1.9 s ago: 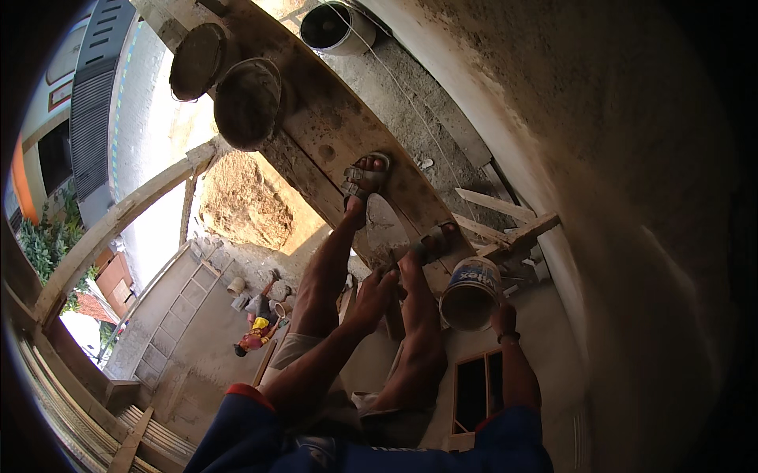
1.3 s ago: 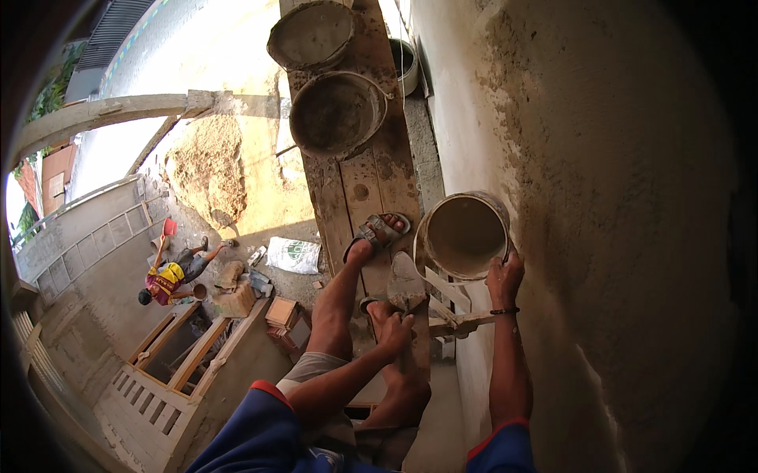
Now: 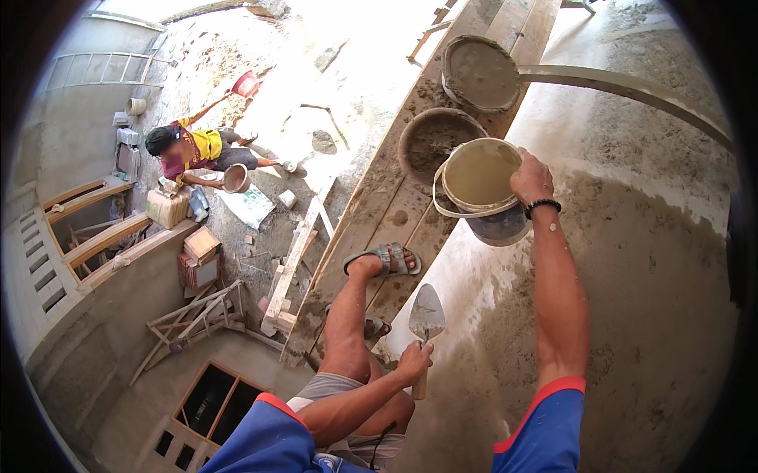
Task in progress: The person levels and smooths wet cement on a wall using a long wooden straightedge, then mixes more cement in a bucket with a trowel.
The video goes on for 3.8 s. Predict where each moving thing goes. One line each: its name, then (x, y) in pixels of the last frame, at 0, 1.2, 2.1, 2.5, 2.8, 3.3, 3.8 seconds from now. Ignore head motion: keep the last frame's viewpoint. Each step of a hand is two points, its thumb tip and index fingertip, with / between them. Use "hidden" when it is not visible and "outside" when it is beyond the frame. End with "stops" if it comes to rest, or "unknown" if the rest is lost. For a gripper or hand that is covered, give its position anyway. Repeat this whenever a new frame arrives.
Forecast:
white bucket with blue label: (486, 189) (498, 310) (347, 387) (342, 379) (342, 375) hidden hidden
trowel with wooden handle: (425, 331) (393, 322) (388, 328) (393, 334) (412, 331) (478, 287) (501, 188)
cement-coated bucket with wire handle: (438, 144) (438, 144) (438, 144) (438, 144) (438, 144) (438, 144) (428, 131)
left hand: (432, 344)/(425, 351) (396, 334)/(384, 337) (386, 339)/(379, 344) (389, 348)/(380, 351) (404, 349)/(396, 352) (467, 303)/(457, 300) (393, 104)/(395, 107)
right hand: (520, 169)/(520, 151) (519, 335)/(531, 317) (356, 398)/(354, 385) (347, 387)/(344, 376) (352, 382)/(350, 370) (442, 314)/(450, 306) (471, 199)/(473, 191)

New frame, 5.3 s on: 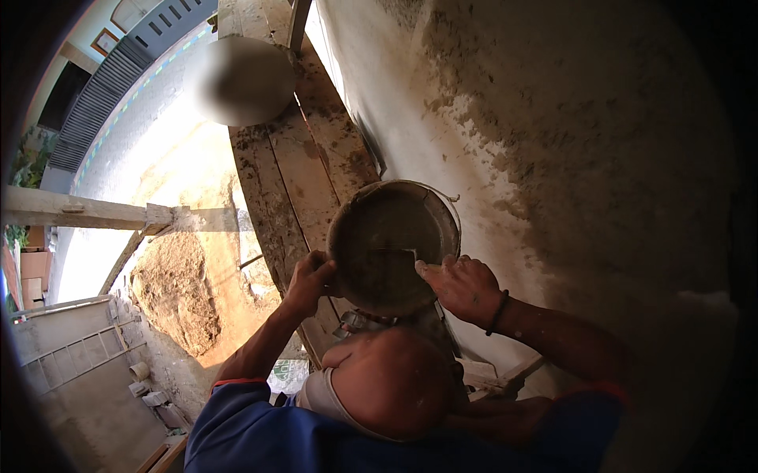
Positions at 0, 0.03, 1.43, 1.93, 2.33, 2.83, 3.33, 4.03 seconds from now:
trowel with wooden handle: (409, 253) (406, 251) (407, 256) (413, 251) (429, 222) (408, 250) (433, 236) (427, 234)
left hand: (334, 260)/(335, 263) (335, 260)/(336, 262) (334, 262)/(335, 264) (335, 265)/(335, 267) (333, 264)/(333, 264) (332, 263)/(331, 266) (324, 248)/(327, 246) (343, 220)/(344, 201)
right hand: (444, 285)/(432, 266) (435, 282)/(427, 264) (433, 291)/(425, 271) (432, 292)/(427, 270) (445, 266)/(447, 259) (426, 287)/(425, 270) (456, 270)/(460, 261) (433, 259)/(440, 259)

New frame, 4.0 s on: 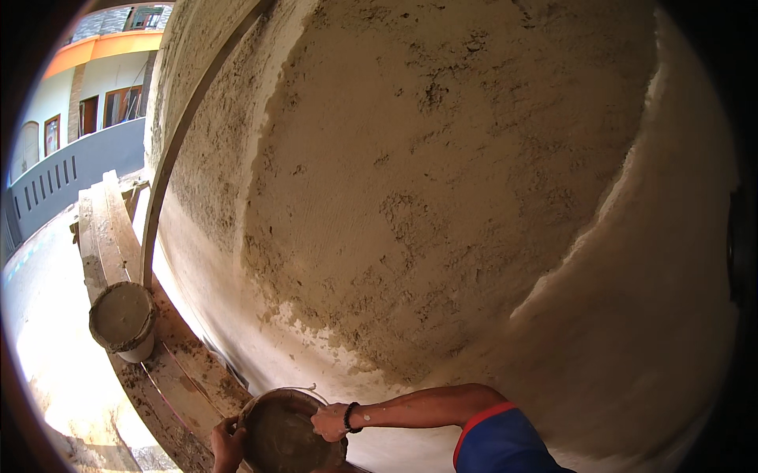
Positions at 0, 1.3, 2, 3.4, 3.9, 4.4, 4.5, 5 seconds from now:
trowel with wooden handle: (309, 417) (304, 437) (304, 404) (308, 419) (300, 437) (313, 436) (297, 411) (306, 419)
left hand: (242, 432)/(235, 418) (248, 447)/(249, 438) (253, 460)/(248, 456) (258, 460)/(256, 457) stops
right hand: (325, 432)/(330, 429) (336, 451)/(326, 442) (333, 416)/(335, 414) (345, 433)/(332, 421) (334, 451)/(326, 443) (345, 440)/(337, 436) (331, 420)/(326, 416) (330, 423)/(332, 421)

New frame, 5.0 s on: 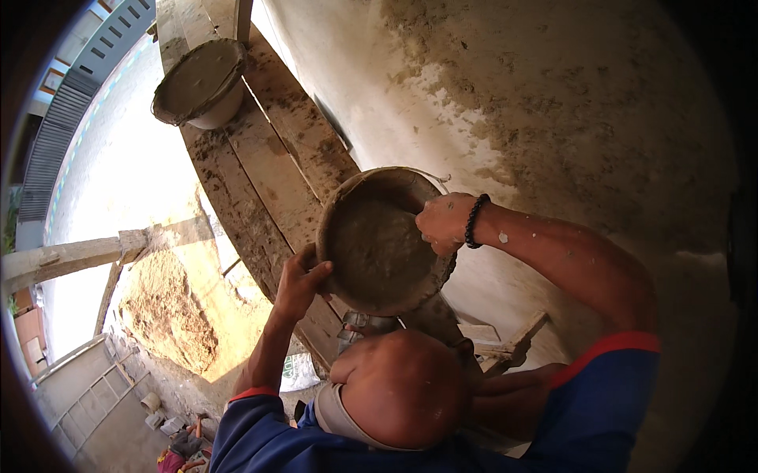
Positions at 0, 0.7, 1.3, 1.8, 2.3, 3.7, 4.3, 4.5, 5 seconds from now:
trowel with wooden handle: (416, 220) (415, 258) (406, 253) (421, 249) (402, 211) (420, 234) (413, 262) (419, 245) (403, 211)
right hand: (444, 238)/(445, 236) (441, 275)/(429, 255) (432, 281)/(421, 260) (466, 277)/(450, 254) (425, 225)/(427, 222) (460, 273)/(448, 247) (439, 291)/(431, 272) (459, 272)/(448, 253) (428, 226)/(433, 227)

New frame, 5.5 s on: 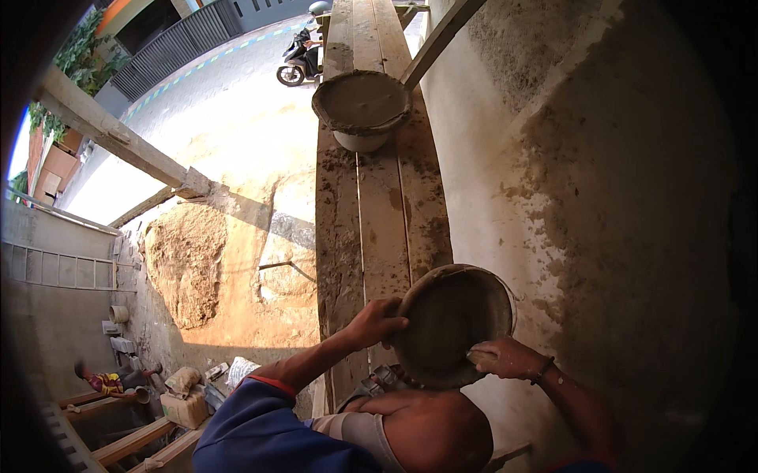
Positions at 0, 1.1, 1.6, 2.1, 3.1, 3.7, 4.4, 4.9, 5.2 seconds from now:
white bucket with blue label: hidden hidden hidden hidden hidden outside outside (545, 445) (561, 411)
trowel with wooden handle: (469, 355) hidden (467, 352) (484, 319) (479, 358) (479, 358) (476, 349) (459, 311) (458, 304)
left hand: (406, 323)/(404, 316) (403, 321)/(402, 315) (406, 322)/(405, 311) (401, 320)/(401, 313) (401, 316)/(400, 298) (497, 370)/(518, 339) (481, 360)/(505, 352) (469, 321)/(489, 296) (469, 314)/(487, 288)
right hand: (478, 370)/(473, 356) (487, 325)/(490, 323) (478, 367)/(473, 350) (504, 356)/(499, 335) (522, 375)/(530, 345) outside outside (566, 461)/(572, 451) (587, 426)/(597, 408)

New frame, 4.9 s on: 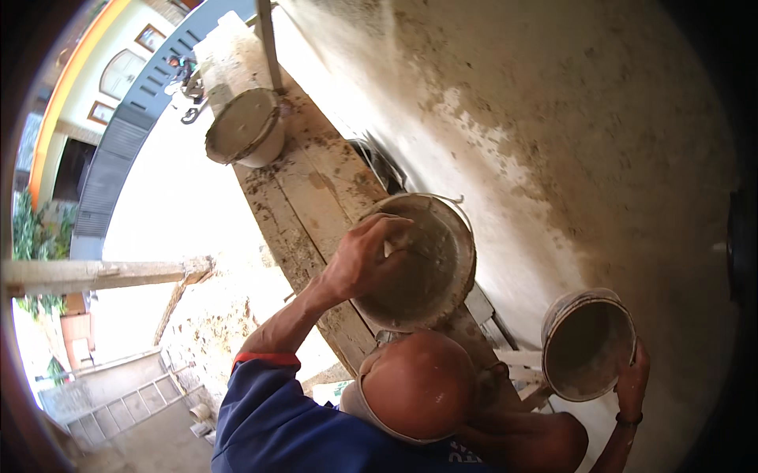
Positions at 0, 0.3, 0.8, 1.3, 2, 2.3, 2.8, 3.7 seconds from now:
white bucket with blue label: (587, 344) (577, 301) (520, 264) (498, 273) (501, 277) (563, 304) (572, 415) (538, 472)
trowel with wooden handle: (391, 248) (382, 243) (382, 242) (385, 239) (386, 243) (419, 251) (423, 255) (429, 261)
left hand: (401, 254)/(406, 220) (394, 248)/(396, 214) (382, 245)/(383, 212) (383, 247)/(383, 212) (385, 251)/(388, 216) (419, 261)/(430, 231) (414, 244)/(431, 220) (433, 278)/(440, 247)
right hand: (621, 353)/(625, 338) (620, 307)/(623, 279) (594, 240)/(558, 188) (555, 237)/(517, 198) (567, 251)/(527, 207) (616, 303)/(611, 252) (582, 439)/(603, 424) outside

